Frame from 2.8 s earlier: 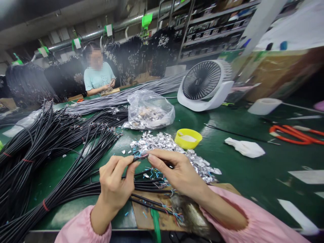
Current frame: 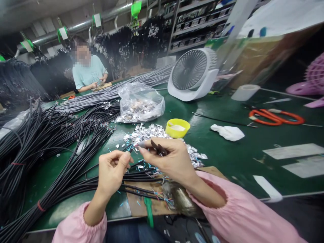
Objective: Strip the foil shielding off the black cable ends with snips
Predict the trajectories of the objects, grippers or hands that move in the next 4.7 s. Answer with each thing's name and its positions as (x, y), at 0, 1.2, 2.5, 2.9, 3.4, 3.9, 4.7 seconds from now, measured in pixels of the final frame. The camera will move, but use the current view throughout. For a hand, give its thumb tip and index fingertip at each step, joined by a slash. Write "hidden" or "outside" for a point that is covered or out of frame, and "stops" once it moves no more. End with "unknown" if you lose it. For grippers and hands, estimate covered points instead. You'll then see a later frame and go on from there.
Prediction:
dark metal snips: (160, 149) (160, 153) (159, 145) (160, 145) (155, 156) (176, 134) (164, 138)
single black cable: (127, 153) (128, 154) (130, 153) (132, 153) (120, 152) (140, 162) hidden
left hand: (133, 151)/(131, 165) (130, 154)/(131, 157) (129, 155)/(130, 162) (131, 155)/(131, 163) (118, 144)/(120, 150) (138, 166)/(139, 166) (132, 155)/(135, 156)
right hand: (141, 147)/(140, 153) (144, 147)/(141, 152) (141, 147)/(135, 148) (140, 149)/(138, 149) (141, 153)/(140, 159) (160, 125)/(156, 142) (150, 131)/(155, 146)

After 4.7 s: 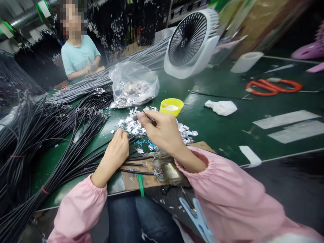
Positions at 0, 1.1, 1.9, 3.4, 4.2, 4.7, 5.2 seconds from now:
dark metal snips: (151, 119) (142, 131) (146, 135) (142, 129) (141, 124) (142, 143) (143, 137)
single black cable: (130, 139) (115, 131) (118, 134) (117, 135) (123, 141) (121, 140) (115, 138)
left hand: (125, 139)/(129, 140) (117, 131)/(119, 131) (117, 132)/(122, 139) (119, 136)/(120, 139) (123, 142)/(123, 147) (120, 139)/(123, 138) (114, 139)/(119, 133)
right hand: (138, 114)/(144, 128) (128, 127)/(123, 121) (128, 129)/(122, 134) (127, 126)/(125, 125) (123, 129)/(132, 140) (124, 138)/(129, 149) (126, 132)/(118, 135)

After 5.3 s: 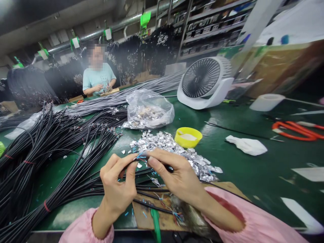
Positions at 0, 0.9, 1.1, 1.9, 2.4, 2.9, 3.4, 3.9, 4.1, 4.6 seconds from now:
dark metal snips: (167, 167) (168, 167) (172, 163) (175, 150) (169, 160) (168, 165) (171, 160) (172, 159) (172, 158) (171, 164)
single black cable: (133, 160) (133, 160) (135, 161) (141, 169) (138, 161) (138, 162) (138, 162) (139, 164) (139, 164) (136, 162)
left hand: (132, 161)/(138, 155) (133, 158)/(137, 174) (137, 160)/(139, 174) (145, 162)/(143, 178) (140, 160)/(140, 166) (142, 157)/(140, 173) (139, 159)/(140, 173) (140, 162)/(141, 171) (141, 162)/(140, 172) (138, 158)/(140, 171)
right hand: (147, 157)/(137, 159) (150, 157)/(143, 161) (148, 154)/(149, 158) (164, 139)/(163, 142) (151, 154)/(148, 159) (151, 159)/(146, 165) (153, 155)/(152, 163) (153, 158)/(155, 165) (153, 157)/(153, 163) (153, 156)/(150, 159)

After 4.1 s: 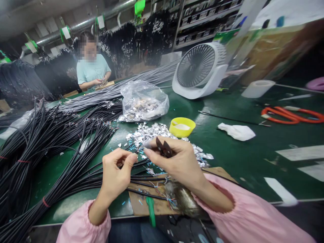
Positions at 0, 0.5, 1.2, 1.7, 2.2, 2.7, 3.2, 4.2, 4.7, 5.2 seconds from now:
dark metal snips: (164, 148) (163, 154) (156, 149) (157, 149) (155, 154) (160, 146) (162, 150) (160, 157) stops
single black cable: (134, 157) (130, 155) (134, 157) (131, 155) (135, 155) (135, 157) (131, 153) stops
left hand: (135, 154)/(135, 164) (132, 151)/(135, 162) (135, 154)/(138, 165) (131, 152)/(135, 164) (133, 154)/(137, 168) (135, 156)/(138, 161) (131, 156)/(134, 152) (128, 153)/(129, 152) (125, 155)/(128, 152) (130, 152)/(134, 167)
right hand: (146, 149)/(146, 154) (146, 147)/(144, 150) (140, 149)/(148, 155) (139, 151)/(143, 159) (140, 151)/(141, 156) (139, 148)/(145, 156) (146, 147)/(140, 140) (140, 151)/(131, 154) (139, 152)/(131, 152) (139, 152)/(138, 155)

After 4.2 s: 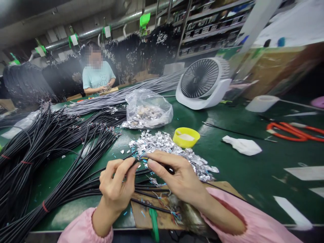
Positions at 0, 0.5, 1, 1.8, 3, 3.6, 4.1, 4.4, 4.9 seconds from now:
dark metal snips: (166, 167) (164, 167) (165, 166) (159, 156) (159, 165) (162, 159) (158, 160) (151, 140) (163, 156)
left hand: (133, 161)/(134, 159) (130, 163)/(133, 160) (135, 160)/(138, 175) (139, 164)/(138, 167) (141, 161)/(138, 180) (143, 162)/(134, 179) (141, 158)/(130, 174) (137, 157)/(130, 171) (133, 156)/(132, 172)
right hand: (146, 159)/(137, 162) (145, 160)/(136, 160) (145, 161)/(144, 164) (143, 155)/(146, 163) (147, 158)/(149, 166) (143, 161)/(147, 168) (147, 159)/(148, 168) (150, 139)/(149, 142) (143, 151)/(142, 156)

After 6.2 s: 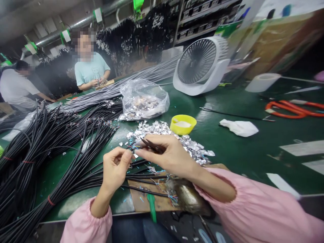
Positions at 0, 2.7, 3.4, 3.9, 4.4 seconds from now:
dark metal snips: (154, 146) (150, 147) (149, 149) (145, 151) (146, 149)
black cable bundle with red band: (51, 200) (59, 233) (71, 230) outside (65, 160)
left hand: (132, 149)/(133, 160) outside outside outside unknown
right hand: (137, 149)/(144, 156) (147, 151)/(143, 149) (145, 152)/(142, 153) (145, 152)/(141, 155) (142, 152)/(140, 152)

